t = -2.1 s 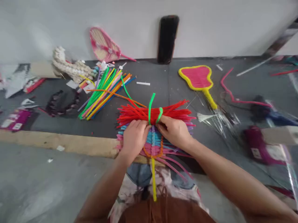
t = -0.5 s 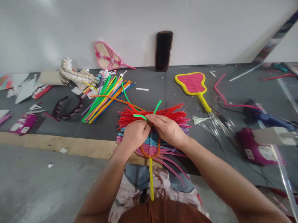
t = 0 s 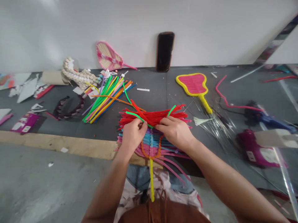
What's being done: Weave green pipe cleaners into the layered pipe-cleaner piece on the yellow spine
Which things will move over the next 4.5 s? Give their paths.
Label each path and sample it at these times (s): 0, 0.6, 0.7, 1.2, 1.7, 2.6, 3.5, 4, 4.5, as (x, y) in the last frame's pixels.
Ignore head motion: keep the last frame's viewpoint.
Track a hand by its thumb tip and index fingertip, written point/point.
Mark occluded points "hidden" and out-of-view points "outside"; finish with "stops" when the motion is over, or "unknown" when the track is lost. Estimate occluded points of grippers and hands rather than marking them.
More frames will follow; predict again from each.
layered pipe-cleaner piece with yellow spine: (152, 136) (152, 135) (152, 131) (153, 135) (152, 136) (152, 136) (153, 134) (167, 117) (151, 95)
green pipe cleaner: (152, 126) (152, 126) (152, 126) (153, 126) (152, 128) (153, 127) (157, 125) (169, 105) (163, 112)
left hand: (145, 122)/(144, 127) (136, 136)/(134, 135) (154, 145)/(161, 142) (146, 132)/(154, 130) (144, 135)/(150, 130) (145, 133)/(150, 127) (151, 155)/(154, 129) (151, 124)/(148, 127) (145, 97)/(142, 101)
right hand: (161, 127)/(156, 128) (160, 130)/(156, 129) (160, 129)/(157, 130) (162, 128)/(156, 128) (163, 127)/(156, 127) (162, 129)/(154, 127) (201, 148)/(189, 143) (222, 153)/(212, 147) (215, 158)/(206, 152)

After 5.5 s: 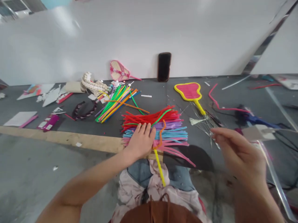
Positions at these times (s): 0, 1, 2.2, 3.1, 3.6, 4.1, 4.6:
green pipe cleaner: (155, 123) (150, 127) (152, 126) stops
left hand: (152, 139)/(154, 127) (148, 135)/(148, 134) (155, 141)/(152, 129) (148, 133)/(151, 133) (148, 133)/(151, 132) (150, 133)/(150, 128) (154, 143)/(150, 125)
right hand: (217, 136)/(211, 131) (156, 128)/(153, 127) (157, 127)/(155, 128) (153, 125)/(154, 126) (153, 125)/(154, 126) (156, 124)/(153, 120) (156, 128)/(155, 118)

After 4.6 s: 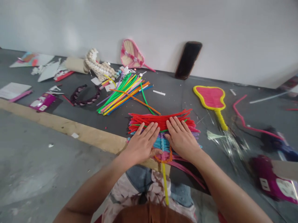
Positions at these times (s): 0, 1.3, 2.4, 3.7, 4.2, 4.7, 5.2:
layered pipe-cleaner piece with yellow spine: (162, 139) (167, 142) (165, 145) (166, 138) (164, 137) stops
green pipe cleaner: (145, 100) (147, 6) (204, 139) (207, 132) (203, 132) stops
left hand: (162, 151)/(160, 129) (133, 60)/(134, 54) (162, 135)/(163, 136) (158, 132)/(159, 132) stops
right hand: (166, 133)/(166, 121) (174, 132)/(166, 124) (190, 130)/(182, 129) (179, 131)/(178, 136) (174, 132)/(173, 135) stops

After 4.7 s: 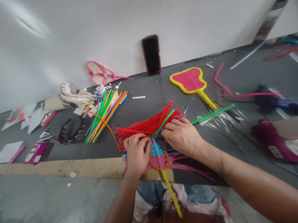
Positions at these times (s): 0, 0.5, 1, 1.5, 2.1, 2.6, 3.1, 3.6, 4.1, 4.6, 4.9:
layered pipe-cleaner piece with yellow spine: (154, 145) (154, 145) (155, 145) (154, 146) (155, 145) (154, 148) (152, 153) (152, 156) (155, 150) (156, 147) (156, 146)
green pipe cleaner: (193, 122) (193, 121) (190, 123) (193, 129) (191, 131) (155, 140) (151, 149) (149, 149) (153, 143) (153, 140) (153, 139)
left hand: (148, 140)/(150, 141) (148, 140)/(150, 140) (149, 140)/(151, 140) (149, 140)/(151, 141) (146, 140)/(149, 142) (117, 143)/(122, 144) (139, 170)/(142, 164) (140, 157)/(139, 145) (146, 145)/(148, 144) (150, 142)/(150, 141) (148, 140)/(149, 140)
right hand: (164, 134)/(166, 137) (164, 134)/(166, 137) (163, 135)/(164, 138) (161, 137)/(162, 140) (158, 137)/(159, 139) (159, 139)/(161, 142) (190, 118)/(186, 117) (174, 132)/(175, 126) (167, 136)/(163, 137) (162, 137)/(159, 138) (160, 136)/(160, 138)

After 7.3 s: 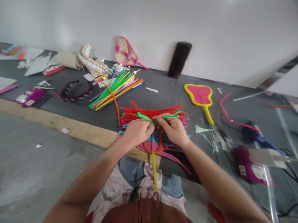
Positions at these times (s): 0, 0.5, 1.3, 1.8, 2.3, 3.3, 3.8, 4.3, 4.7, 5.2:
left hand: (151, 124)/(147, 132) (149, 123)/(143, 131) (148, 122)/(143, 129) (148, 123)/(142, 132) (152, 123)/(155, 125) (149, 130)/(154, 129) (148, 131)/(153, 128) (150, 126)/(152, 126) (150, 127)/(152, 125) (147, 144)/(151, 127)
right hand: (157, 118)/(155, 120) (157, 123)/(155, 121) (157, 128)/(151, 128) (159, 128)/(152, 130) (159, 129)/(152, 130) (180, 112)/(177, 108) (162, 128)/(154, 125) (161, 127)/(156, 127) (161, 127)/(153, 122) (160, 129)/(155, 125)

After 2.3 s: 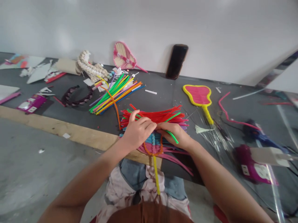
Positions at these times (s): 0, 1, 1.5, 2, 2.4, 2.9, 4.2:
left hand: (152, 125)/(156, 127) (149, 132)/(154, 131) (148, 134)/(153, 130) (150, 128)/(152, 128) (150, 129)/(153, 127) (148, 146)/(151, 129) (150, 146)/(153, 131)
right hand: (159, 131)/(153, 132) (179, 113)/(177, 109) (162, 129)/(154, 127) (161, 128)/(156, 129) (162, 129)/(154, 124) (161, 131)/(156, 127) (159, 134)/(151, 126)

